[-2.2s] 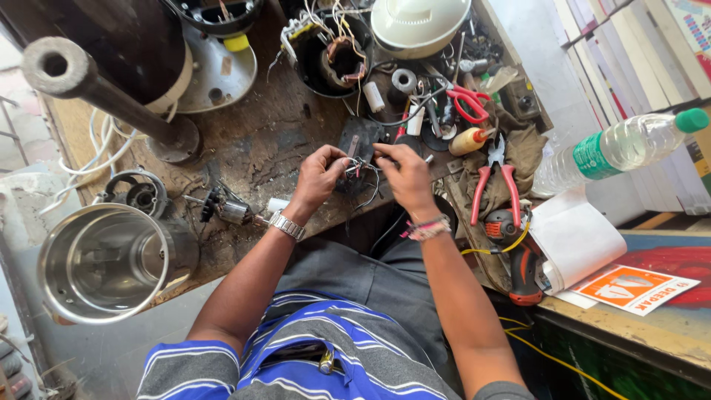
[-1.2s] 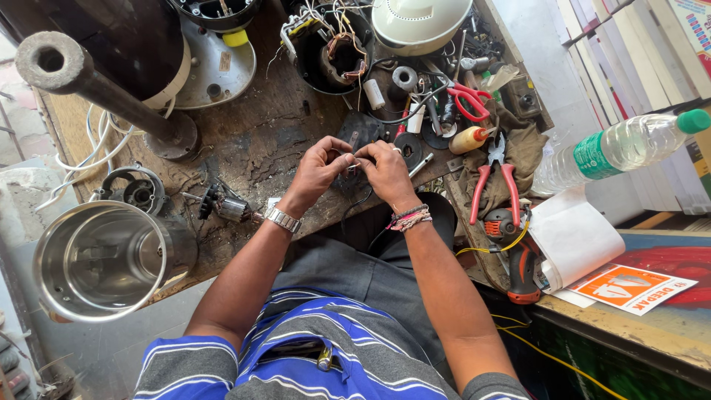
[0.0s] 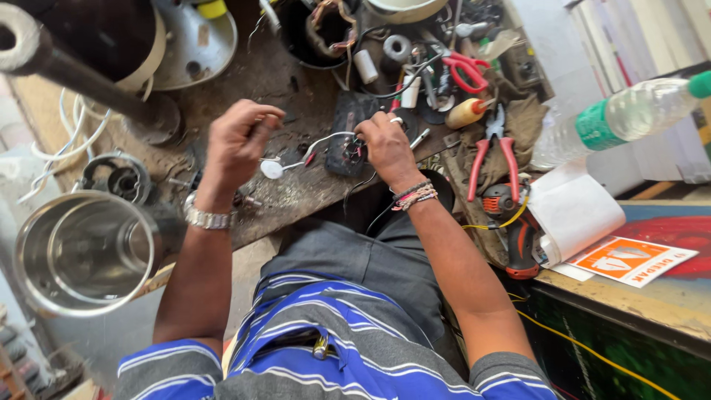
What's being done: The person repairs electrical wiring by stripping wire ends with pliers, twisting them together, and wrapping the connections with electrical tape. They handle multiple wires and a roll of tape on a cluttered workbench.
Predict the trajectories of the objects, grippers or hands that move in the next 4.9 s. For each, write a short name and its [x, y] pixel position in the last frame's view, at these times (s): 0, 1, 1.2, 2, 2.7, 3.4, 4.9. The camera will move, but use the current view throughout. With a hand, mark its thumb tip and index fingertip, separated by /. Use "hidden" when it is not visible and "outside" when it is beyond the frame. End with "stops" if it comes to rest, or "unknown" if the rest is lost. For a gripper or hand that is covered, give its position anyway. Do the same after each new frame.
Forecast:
small black component with wires and white capacitor: [348, 152] [349, 158] [352, 154] [357, 154] stops
left hand: [273, 117]/[277, 114] [342, 157]/[348, 150] [348, 150]/[351, 143] [360, 150]/[360, 139] [365, 154]/[362, 145] [365, 155]/[363, 149] [359, 153]/[360, 144]
right hand: [361, 135]/[358, 132] [361, 149]/[362, 146] [365, 146]/[365, 144] [367, 140]/[370, 137] [368, 141]/[368, 138] [380, 140]/[374, 131] [373, 153]/[376, 151]

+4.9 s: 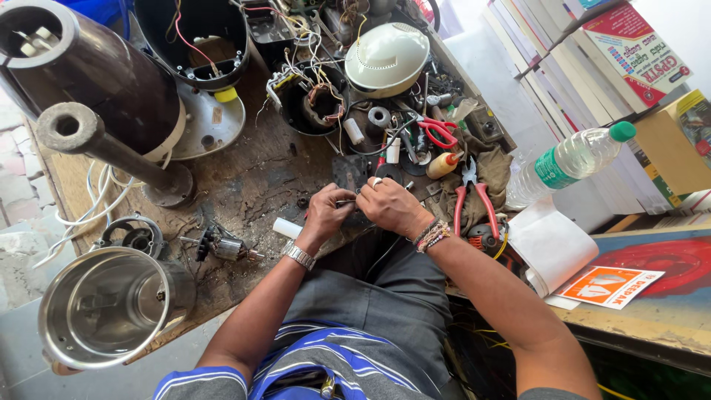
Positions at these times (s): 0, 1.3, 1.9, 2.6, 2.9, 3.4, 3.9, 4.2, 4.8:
red-handled pliers: [471, 191] [471, 191] [471, 191] [471, 191] [471, 191] [471, 189] [486, 202] [484, 186] [440, 194]
right hand: [365, 202]/[368, 201] [357, 198]/[362, 195] [361, 201]/[364, 199] [352, 195]/[360, 190] [358, 189]/[366, 188] [454, 220]/[476, 200] [501, 204]/[508, 198] [491, 212]/[488, 197] [429, 248]/[433, 233]

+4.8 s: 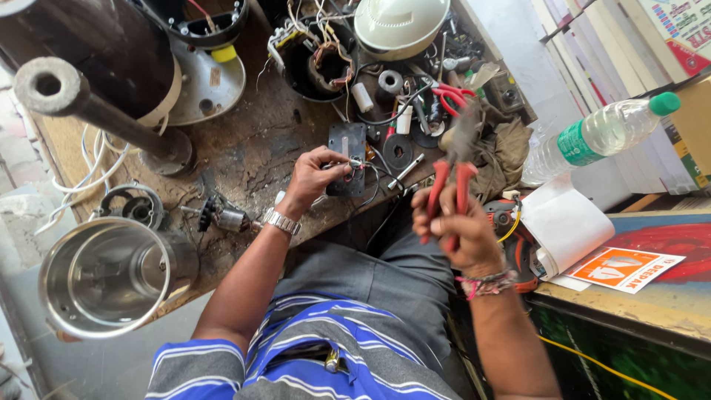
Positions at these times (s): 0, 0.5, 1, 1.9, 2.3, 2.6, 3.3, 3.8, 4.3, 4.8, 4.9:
red-handled pliers: [454, 169] [408, 169] [403, 169] [406, 195] [400, 198] [393, 208] [509, 181] stops
left hand: [348, 169]/[348, 164] [349, 168]/[348, 162] [352, 171]/[353, 163] [359, 183]/[354, 172] [352, 175]/[347, 174] [351, 177]/[348, 175] [330, 189]/[324, 157] [285, 191]/[276, 194] [297, 170]/[285, 176] [299, 139]/[296, 146] [302, 123]/[300, 135]
right hand: [439, 226]/[444, 211] [426, 182]/[419, 162] [418, 181]/[413, 157] [433, 217]/[423, 215] [423, 223]/[414, 219] [420, 229]/[409, 228] [511, 208]/[521, 187] [520, 206]/[532, 189] [360, 265]/[353, 250] [350, 273]/[342, 258] [350, 273]/[342, 259]

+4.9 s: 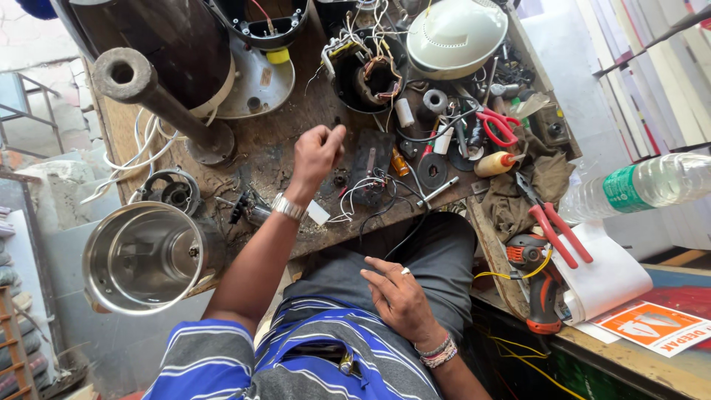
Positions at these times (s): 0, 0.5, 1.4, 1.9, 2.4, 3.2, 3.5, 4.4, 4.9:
black motor housing with copper coil: [368, 74] [366, 74] [340, 62] [348, 61] stops
roll of black electrical tape: hidden hidden [393, 52] [393, 52] [393, 52] [393, 52] [393, 52] [398, 181] [409, 184]
left hand: [342, 131]/[338, 142] [353, 101]/[343, 91] [325, 91]/[314, 76] [340, 135]/[339, 144] [375, 149]/[372, 159] [419, 125]/[415, 99] [433, 64]/[405, 66] [387, 202]/[386, 190] [383, 200]/[379, 169]
right hand: [370, 286]/[364, 272] [373, 287]/[367, 274] [380, 284]/[376, 270] [402, 270]/[400, 255] [417, 260]/[417, 245] [440, 238]/[440, 227] [424, 274]/[425, 264] [409, 209]/[414, 192] [415, 199]/[421, 182]

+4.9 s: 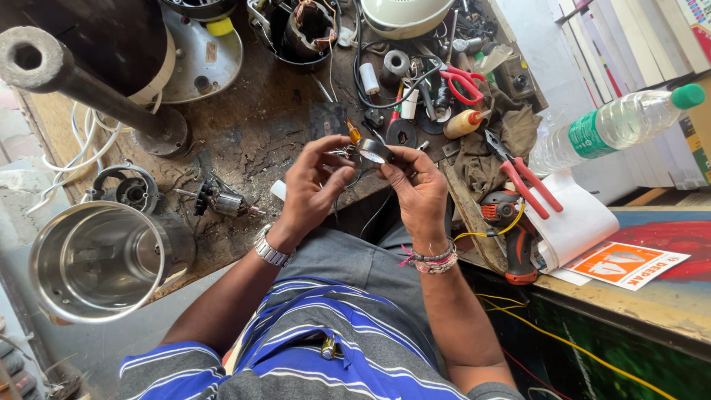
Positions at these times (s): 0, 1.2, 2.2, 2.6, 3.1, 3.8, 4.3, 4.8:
roll of black electrical tape: [375, 152] [354, 157] [344, 162] [341, 170] [370, 189] [366, 181] [372, 174] [360, 187]
left hand: [350, 172]/[342, 140] [359, 183]/[357, 169] [354, 185]/[346, 173] [353, 192]/[347, 180] [371, 212]/[370, 197] [365, 209]/[362, 191] [369, 196]/[368, 180] [358, 209]/[357, 193]
right hand: [384, 167]/[388, 150] [362, 171]/[373, 156] [484, 362]/[537, 328] [491, 318]/[562, 311] [374, 203]/[383, 176] [379, 197]/[384, 193] [383, 195]/[392, 171] [379, 199]/[382, 187]

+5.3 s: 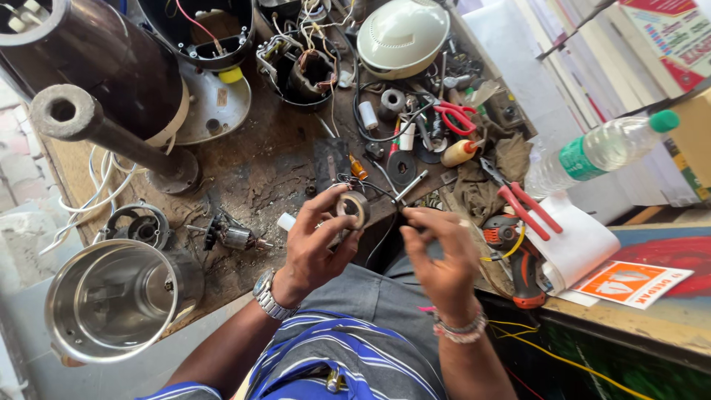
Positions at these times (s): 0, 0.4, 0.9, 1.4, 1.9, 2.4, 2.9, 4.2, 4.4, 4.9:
roll of black electrical tape: [352, 210] [339, 201] [373, 215] [381, 220] [390, 218] [392, 231] [384, 227] [369, 206] stops
left hand: [358, 230]/[355, 218] [349, 220]/[345, 207] [378, 235]/[372, 219] [385, 241]/[379, 225] [394, 238]/[389, 221] [394, 251]/[391, 235] [384, 253]/[381, 234] [371, 231]/[366, 213] stops
right hand: [406, 227]/[414, 217] [459, 228]/[485, 214] [467, 260]/[502, 241] [490, 286]/[549, 271] [509, 329]/[583, 332] [402, 260]/[416, 221] [401, 245]/[407, 234] [387, 218]/[393, 208] [381, 222]/[390, 216] [380, 217]/[387, 201]

